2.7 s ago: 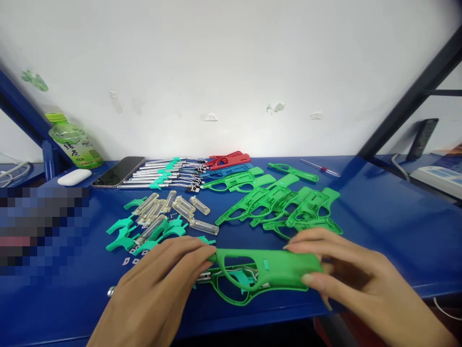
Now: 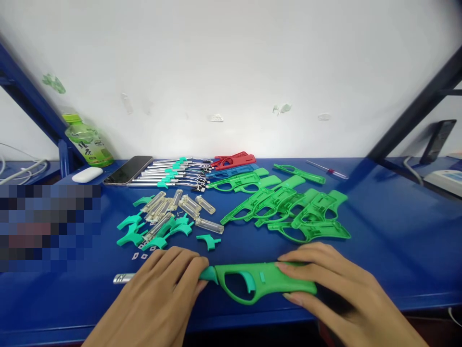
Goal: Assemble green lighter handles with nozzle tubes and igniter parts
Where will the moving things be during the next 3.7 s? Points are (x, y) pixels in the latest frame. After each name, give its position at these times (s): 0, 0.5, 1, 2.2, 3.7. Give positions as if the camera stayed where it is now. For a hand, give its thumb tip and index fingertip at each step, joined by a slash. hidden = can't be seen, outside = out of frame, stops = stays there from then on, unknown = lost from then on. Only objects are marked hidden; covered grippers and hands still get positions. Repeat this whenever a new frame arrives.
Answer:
green lighter body with metal nozzle: (244, 281) (252, 283) (258, 284) (245, 279) (238, 283)
green handle cover shell: (269, 278) (279, 280) (286, 283) (268, 277) (268, 277)
left hand: (194, 281)/(207, 273) (187, 286)/(219, 263) (189, 283)/(226, 263) (222, 290)/(235, 276) (177, 204)/(179, 212)
right hand: (288, 290)/(276, 268) (306, 293)/(287, 264) (308, 295)/(288, 264) (303, 290)/(274, 274) (299, 277)/(286, 266)

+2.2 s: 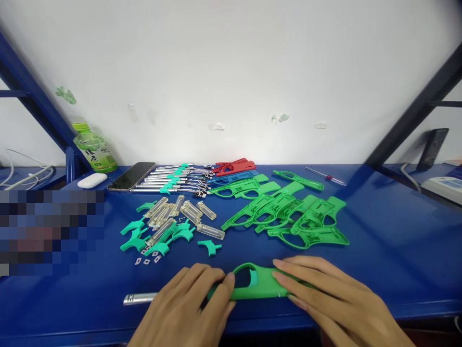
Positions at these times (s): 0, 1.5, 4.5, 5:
green lighter body with metal nozzle: (245, 284) (238, 288) (220, 298) (235, 289)
green handle cover shell: (269, 282) (268, 283) (279, 276) (294, 281)
left hand: (223, 296)/(236, 282) (180, 209)/(181, 218) (299, 269)/(322, 279) (308, 270)/(337, 262)
right hand: (302, 296)/(274, 280) (298, 283)/(285, 272) unknown

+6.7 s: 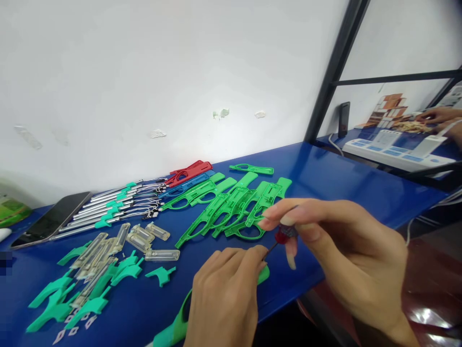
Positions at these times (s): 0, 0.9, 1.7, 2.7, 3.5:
green lighter body with metal nozzle: (181, 321) (183, 317) (183, 315) (153, 332) outside
green handle cover shell: (261, 275) (263, 276) (268, 279) (228, 282) (217, 292)
screwdriver with red and clear handle: (282, 236) (287, 233) (284, 236) (251, 252) (228, 260)
left hand: (255, 261)/(269, 255) (253, 261)/(270, 248) (257, 266)/(270, 253) (235, 288)/(241, 265) (210, 309)/(225, 277)
right hand: (293, 225)/(286, 221) (301, 218)/(296, 215) (291, 225)/(280, 213) (255, 244)/(231, 231) (235, 248)/(200, 238)

